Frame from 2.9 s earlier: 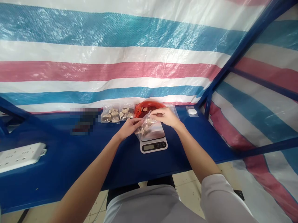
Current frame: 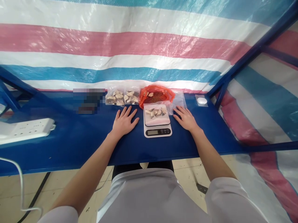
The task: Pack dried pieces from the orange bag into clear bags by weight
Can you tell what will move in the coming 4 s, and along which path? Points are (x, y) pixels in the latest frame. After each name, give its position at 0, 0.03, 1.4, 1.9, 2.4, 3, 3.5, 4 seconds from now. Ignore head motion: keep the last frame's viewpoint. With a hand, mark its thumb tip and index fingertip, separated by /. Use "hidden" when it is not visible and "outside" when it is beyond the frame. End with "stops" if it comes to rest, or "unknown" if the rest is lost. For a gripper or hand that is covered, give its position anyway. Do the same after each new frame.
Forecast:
left hand: (138, 118)/(136, 109) (138, 118)/(136, 109) (150, 116)/(152, 110) (150, 114)/(152, 110) (155, 97)/(155, 94) (149, 99)/(145, 100) (148, 96)/(145, 99) (147, 98)/(145, 101)
right hand: (174, 115)/(173, 109) (174, 115)/(173, 109) (169, 108)/(169, 105) (167, 110)/(167, 108) (160, 102)/(157, 100) (158, 95)/(157, 93) (159, 95)/(158, 95) (159, 97)/(158, 99)

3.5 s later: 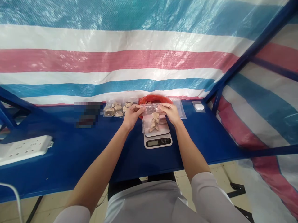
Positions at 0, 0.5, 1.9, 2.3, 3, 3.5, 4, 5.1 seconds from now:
left hand: (147, 108)/(144, 110) (146, 110)/(145, 112) (144, 111)/(143, 111) (144, 111)/(143, 112) (145, 111)/(144, 113) (148, 113)/(147, 114) (149, 114)/(148, 114) (150, 115)/(149, 115)
right hand: (158, 106)/(156, 105) (157, 108)/(157, 109) (159, 109)/(159, 111) (157, 110)/(157, 111) (156, 110)/(157, 114) (156, 111)/(157, 113) (155, 112)/(156, 114) (153, 114)/(154, 113)

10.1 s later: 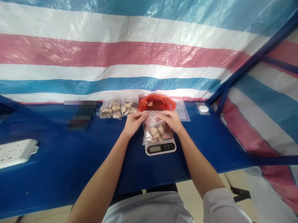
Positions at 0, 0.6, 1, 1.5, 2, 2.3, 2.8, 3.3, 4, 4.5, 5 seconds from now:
clear zip bag filled with dried pieces: (154, 129) (140, 119) (118, 109) (103, 99) (105, 103) (106, 102) (106, 104) (110, 105) stops
left hand: (149, 114)/(149, 118) (138, 105)/(139, 108) (108, 95)/(109, 96) (112, 113)/(113, 101) (111, 114)/(116, 104) (111, 112)/(116, 102) (114, 114)/(115, 102) (132, 126)/(133, 117) (138, 127)/(137, 118) stops
right hand: (157, 114)/(157, 117) (147, 116)/(145, 113) (125, 102)/(126, 106) (112, 96)/(114, 100) (121, 105)/(120, 106) (125, 114)/(121, 109) (129, 111)/(123, 108) (164, 119)/(160, 114) (173, 119)/(171, 114) stops

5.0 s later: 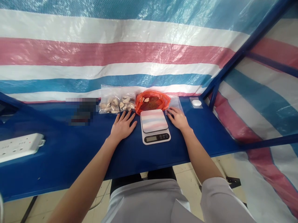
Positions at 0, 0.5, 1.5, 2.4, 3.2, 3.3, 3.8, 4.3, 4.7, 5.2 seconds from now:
empty clear zip bag: (175, 105) (175, 105) (175, 105) (149, 106) (133, 109) (132, 109) (133, 109) (129, 114) (132, 115) (132, 119)
left hand: (136, 121)/(136, 113) (135, 122)/(135, 113) (135, 121)/(134, 115) (140, 102)/(143, 103) (130, 109)/(132, 105) (129, 110)/(131, 107) (128, 108)/(128, 105) (128, 112)/(129, 111) (132, 105)/(130, 104) (138, 100)/(135, 108)
right hand: (168, 114)/(166, 110) (168, 113)/(167, 108) (179, 99)/(178, 100) (150, 91)/(149, 93) (136, 101)/(136, 102) (133, 102)/(134, 103) (139, 100)/(140, 98) (138, 102)/(139, 100) (140, 104)/(141, 103) (139, 108)/(136, 109)

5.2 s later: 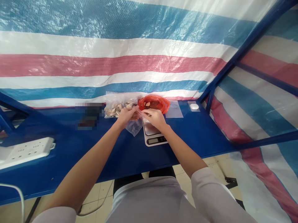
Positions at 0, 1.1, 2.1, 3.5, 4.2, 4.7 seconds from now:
empty clear zip bag: (136, 123) (137, 118) (139, 110) (139, 110) (139, 111) (140, 114)
left hand: (141, 106)/(139, 113) (140, 116)/(137, 109) (145, 114)/(136, 101) (144, 113)/(135, 102) (144, 114)/(137, 102) (146, 114)/(140, 102)
right hand: (142, 113)/(139, 114) (145, 112)/(143, 113) (149, 104)/(147, 104) unknown

